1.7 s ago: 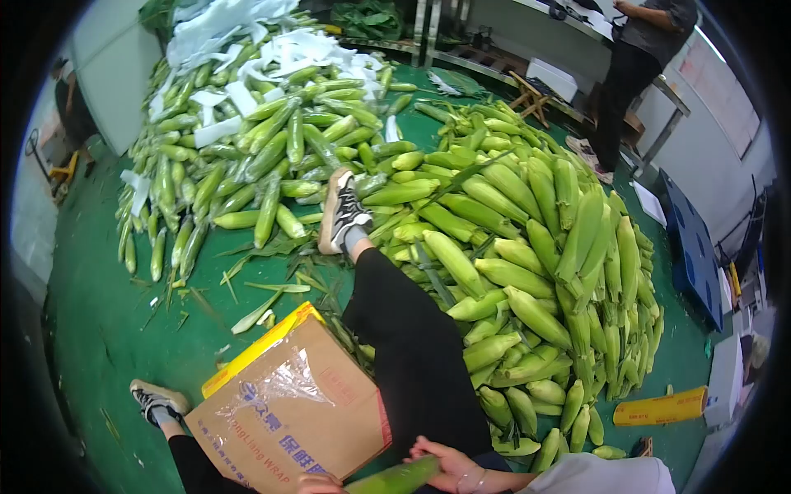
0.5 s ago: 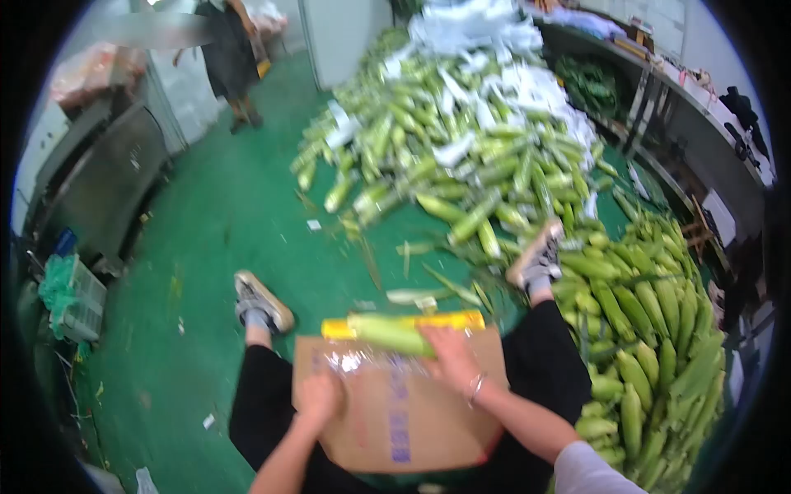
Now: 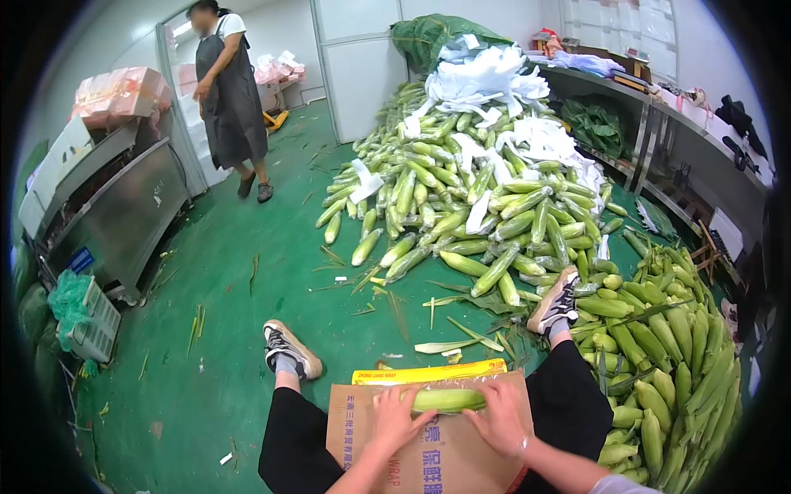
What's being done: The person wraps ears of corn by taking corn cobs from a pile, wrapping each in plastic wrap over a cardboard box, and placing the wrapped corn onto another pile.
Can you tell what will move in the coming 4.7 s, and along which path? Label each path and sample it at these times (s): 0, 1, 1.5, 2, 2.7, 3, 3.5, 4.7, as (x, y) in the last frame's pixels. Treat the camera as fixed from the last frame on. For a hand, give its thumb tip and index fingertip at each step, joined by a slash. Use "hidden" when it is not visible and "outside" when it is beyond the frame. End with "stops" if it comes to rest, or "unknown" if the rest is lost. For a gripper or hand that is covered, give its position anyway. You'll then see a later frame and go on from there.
green ear of corn: (445, 400) (454, 425) outside (581, 404) hidden hidden hidden hidden
green ear of corn: hidden hidden hidden hidden (584, 297) (431, 377) (447, 396) hidden
left hand: (434, 410)/(419, 388) (445, 439)/(431, 416) outside (582, 429)/(573, 417) (344, 413)/(332, 417) (366, 421)/(360, 428) (428, 415)/(416, 389) unknown
right hand: (464, 417)/(472, 387) (428, 415)/(421, 397) (463, 460)/(453, 450) (554, 440)/(545, 427) (579, 315)/(584, 292) (436, 395)/(431, 365) (468, 423)/(480, 407) unknown

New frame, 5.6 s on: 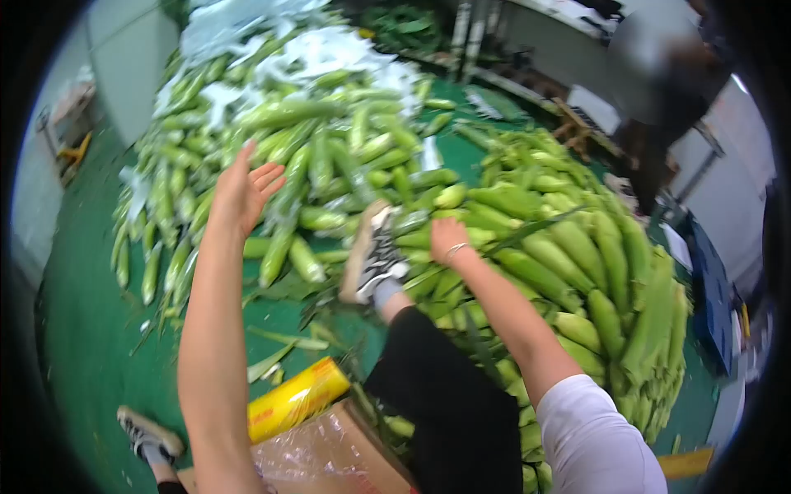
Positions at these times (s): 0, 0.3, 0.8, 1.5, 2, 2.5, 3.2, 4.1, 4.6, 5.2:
yellow plastic wrap roll: (294, 400) (294, 400) (294, 400) (294, 400) (294, 400) (294, 400) (294, 400) (294, 400) (262, 310) (273, 351)
brown cardboard box: (315, 463) (315, 463) (315, 463) (315, 463) (315, 463) (315, 463) (315, 463) (315, 463) (311, 481) (316, 480)
green ear of corn: hidden (418, 218) (253, 481) outside outside outside (299, 425) hidden hidden hidden
green ear of corn: hidden hidden hidden hidden hidden hidden (230, 451) (258, 280) (221, 292) (186, 303)
left hand: (239, 154)/(255, 164) (176, 448)/(172, 451) outside outside outside/(253, 493) unknown
right hand: (436, 248)/(438, 228) (414, 244)/(421, 218) (261, 477)/(264, 458) outside/(330, 488) outside/(238, 482) outside (321, 492)/(322, 477) (288, 292)/(283, 265) (284, 336)/(278, 291) (294, 363)/(275, 339)

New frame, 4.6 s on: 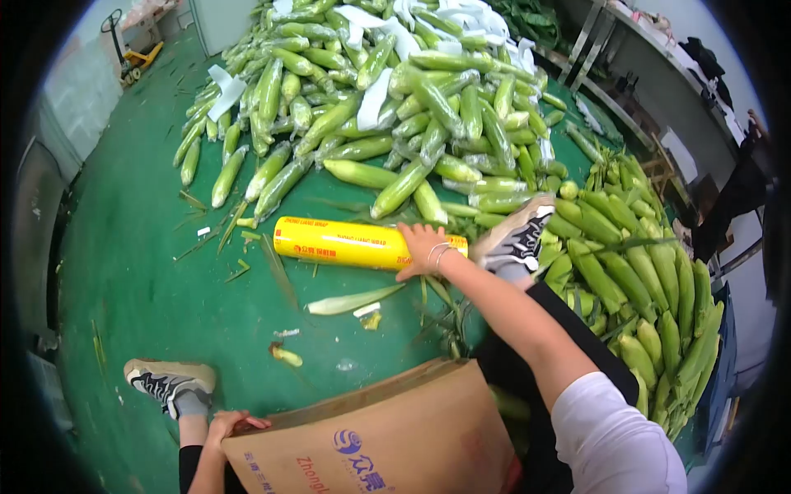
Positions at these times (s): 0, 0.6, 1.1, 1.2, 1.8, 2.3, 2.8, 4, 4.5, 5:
yellow plastic wrap roll: (368, 245) (369, 289) (357, 302) (351, 303) (349, 325) (351, 335) (328, 328) (353, 376) (353, 376) (345, 340)
green ear of corn: (343, 211) (284, 212) stops
left hand: (243, 413)/(258, 426) (301, 304)/(292, 269) (295, 339)/(288, 324) (291, 336)/(289, 327) (258, 307)/(259, 318) (265, 317)/(263, 329) (220, 292)/(222, 305) outside outside (282, 480)/(275, 480)
right hand: (401, 278)/(404, 228) (414, 310)/(403, 278) (420, 280)/(417, 270) (417, 278)/(419, 268) (409, 296)/(408, 276) (353, 356)/(359, 333) (365, 274)/(366, 282) outside (496, 374)/(507, 350) (427, 319)/(422, 299)

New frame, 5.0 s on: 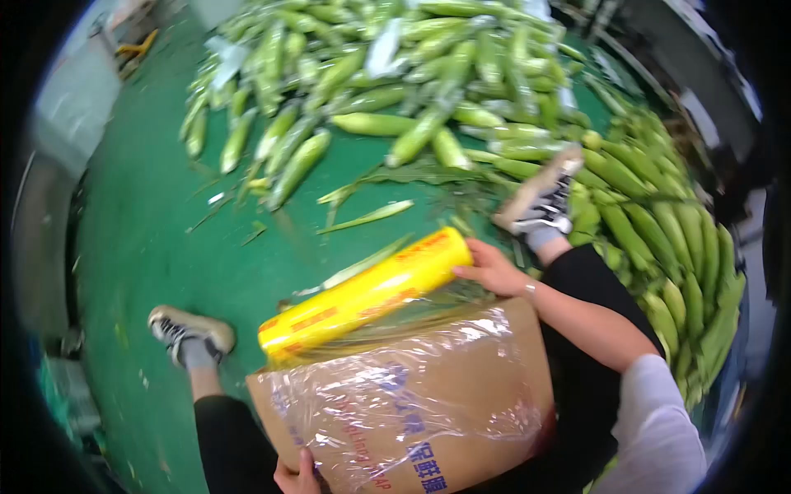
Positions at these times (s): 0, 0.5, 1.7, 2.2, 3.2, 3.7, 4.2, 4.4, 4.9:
yellow plastic wrap roll: (366, 295) (368, 312) (368, 312) (368, 312) (367, 317) (376, 292) stops
brown cardboard box: (402, 401) (418, 402) (408, 397) stops
green ear of corn: hidden hidden hidden hidden hidden (735, 325) (682, 310) (660, 304) (387, 476)
left hand: (303, 449)/(297, 449) (347, 473)/(308, 460) outside (245, 335)/(236, 331) (478, 286)/(490, 266) (400, 466)/(391, 454) unknown
right hand: (452, 269)/(446, 249) (556, 376)/(565, 345) (568, 450)/(581, 436) (220, 311)/(224, 297) (568, 448)/(567, 442) (553, 448)/(555, 437) unknown

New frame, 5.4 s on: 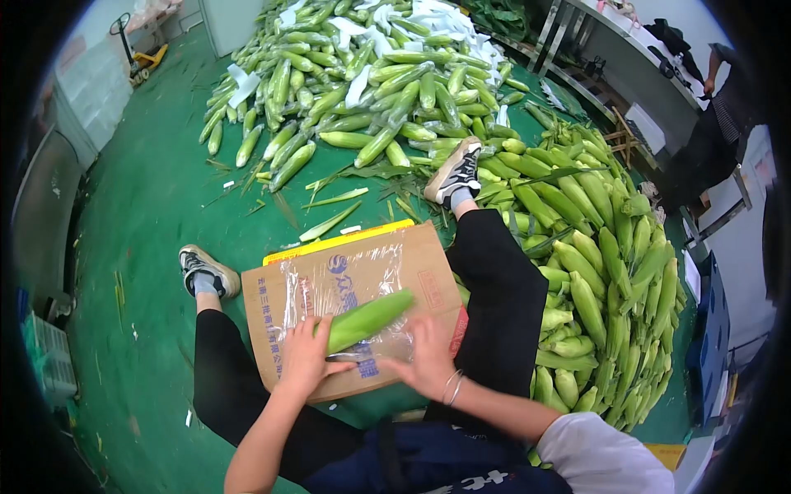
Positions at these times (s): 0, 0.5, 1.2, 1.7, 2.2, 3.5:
green ear of corn: (365, 321) (381, 391) (371, 348) (387, 408) (428, 269) (414, 190)
left hand: (351, 361)/(332, 322) (371, 410)/(359, 371) (374, 365)/(360, 354) (401, 425)/(398, 418) (469, 205)/(474, 217) (344, 315)/(326, 267)
right hand: (394, 353)/(396, 324) (411, 364)/(413, 346) (352, 329)/(336, 300) (419, 348)/(416, 353) (539, 245)/(548, 245) (394, 304)/(395, 279)

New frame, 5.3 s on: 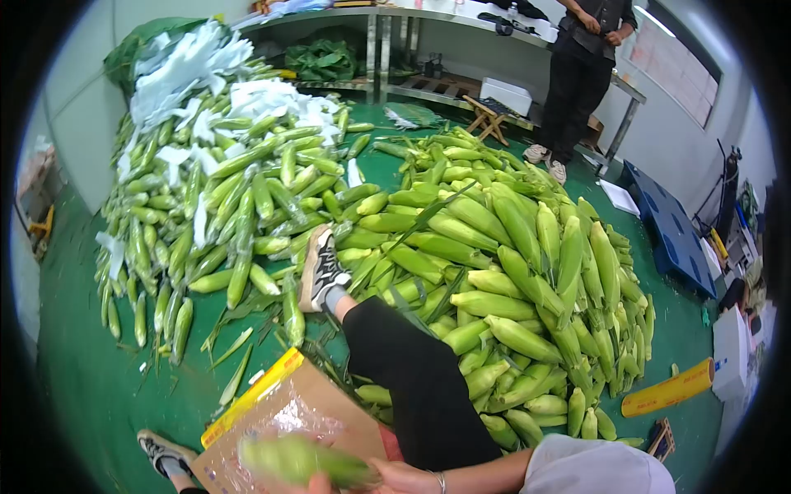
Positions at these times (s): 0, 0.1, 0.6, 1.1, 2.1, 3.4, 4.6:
green ear of corn: (307, 462) (312, 382) hidden hidden hidden hidden hidden
green ear of corn: hidden hidden (442, 212) (243, 453) (265, 463) (279, 382) hidden
left hand: (303, 459)/(298, 432) (274, 340)/(294, 334) (187, 411)/(180, 416) (193, 481)/(200, 487) (269, 482)/(233, 462) (242, 338)/(262, 342) (207, 469)/(206, 463)
right hand: (366, 460)/(353, 465) (373, 406)/(373, 406) (456, 235)/(458, 207) (261, 455)/(226, 439) (256, 426)/(248, 414) (341, 389)/(343, 392) (249, 460)/(215, 445)

